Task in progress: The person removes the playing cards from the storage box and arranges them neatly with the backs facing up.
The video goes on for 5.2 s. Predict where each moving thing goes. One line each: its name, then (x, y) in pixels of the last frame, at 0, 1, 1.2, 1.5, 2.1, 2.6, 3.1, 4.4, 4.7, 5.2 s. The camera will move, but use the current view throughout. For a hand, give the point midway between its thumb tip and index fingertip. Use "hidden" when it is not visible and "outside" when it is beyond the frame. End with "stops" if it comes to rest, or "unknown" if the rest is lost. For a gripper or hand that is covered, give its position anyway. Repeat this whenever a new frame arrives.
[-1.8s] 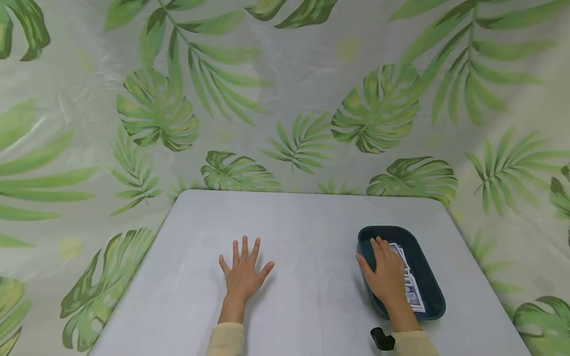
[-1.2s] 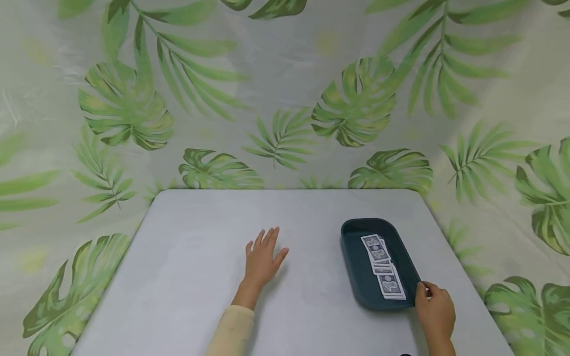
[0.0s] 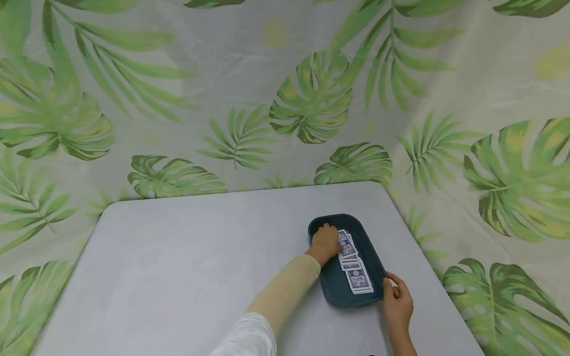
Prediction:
blue-backed playing card: (344, 244) (347, 244) (349, 243) (341, 238) (295, 229) (291, 246) stops
left hand: (340, 238) (339, 233) (340, 230) (336, 220) (290, 213) (286, 231) (286, 233) (327, 220) (339, 230) (342, 238)

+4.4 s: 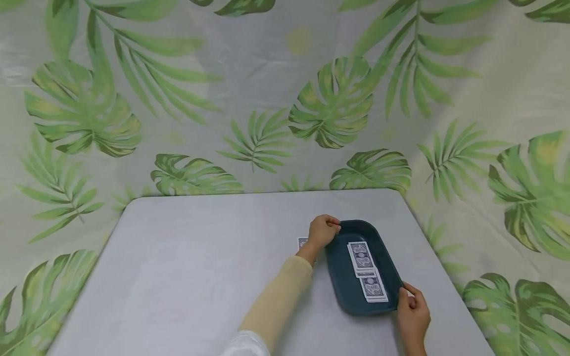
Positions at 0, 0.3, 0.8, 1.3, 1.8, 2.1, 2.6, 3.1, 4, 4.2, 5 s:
blue-backed playing card: (361, 255) (361, 255) (362, 255) (362, 253) (366, 254) (365, 249) (354, 242) (337, 238) (292, 240) (287, 245) (287, 249)
left hand: (343, 225) (355, 235) (357, 244) (355, 244) (358, 243) (360, 236) (352, 226) (336, 219) (288, 226) (283, 231) (281, 236)

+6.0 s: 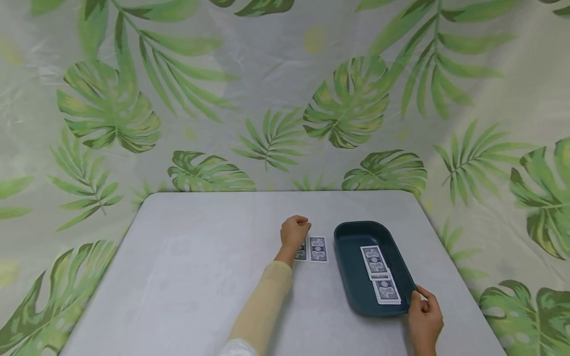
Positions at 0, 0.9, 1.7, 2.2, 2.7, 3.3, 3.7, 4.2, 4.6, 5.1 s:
blue-backed playing card: (374, 260) (374, 260) (374, 260) (376, 259) (375, 258) (374, 256) (370, 249) (364, 237) (346, 230) (315, 230)
left hand: (313, 221) (359, 229) (369, 246) (368, 250) (369, 252) (365, 246) (360, 236) (358, 225) (341, 214) (310, 215)

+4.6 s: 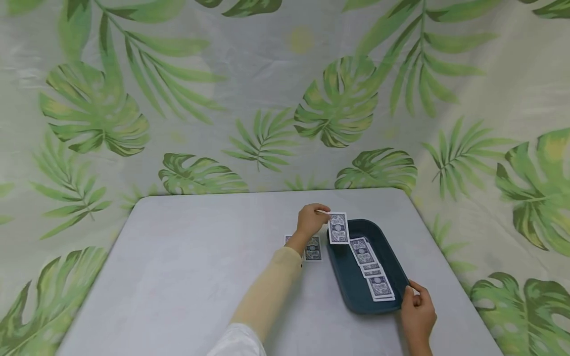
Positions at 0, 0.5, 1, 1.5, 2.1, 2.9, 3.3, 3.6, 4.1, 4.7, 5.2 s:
blue-backed playing card: (338, 228) (308, 230) (282, 238) (271, 246) stops
left hand: (334, 213) (303, 215) (278, 224) (268, 231) (267, 231) (311, 217) (349, 222) (362, 231) (357, 242) stops

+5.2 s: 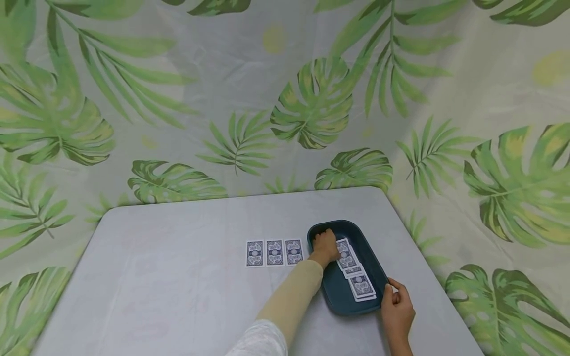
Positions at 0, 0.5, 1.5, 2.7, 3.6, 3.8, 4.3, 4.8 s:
blue-backed playing card: (345, 254) (345, 247) (322, 237) (243, 246) (232, 255) stops
left hand: (339, 244) (339, 235) (318, 221) (240, 230) (229, 239) (229, 239) (229, 236) (247, 224)

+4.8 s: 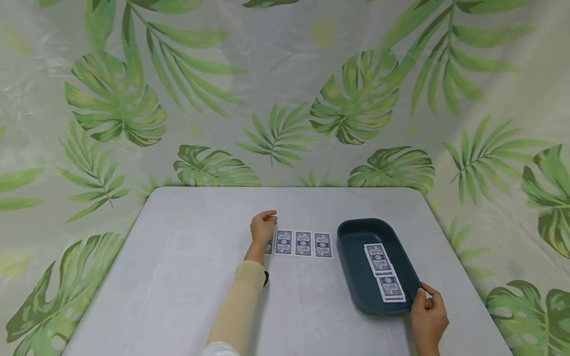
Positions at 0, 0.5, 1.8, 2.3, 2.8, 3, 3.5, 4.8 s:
left hand: (280, 214) (314, 205) (382, 242) (375, 251) (374, 252) (373, 251) (377, 251) (374, 238)

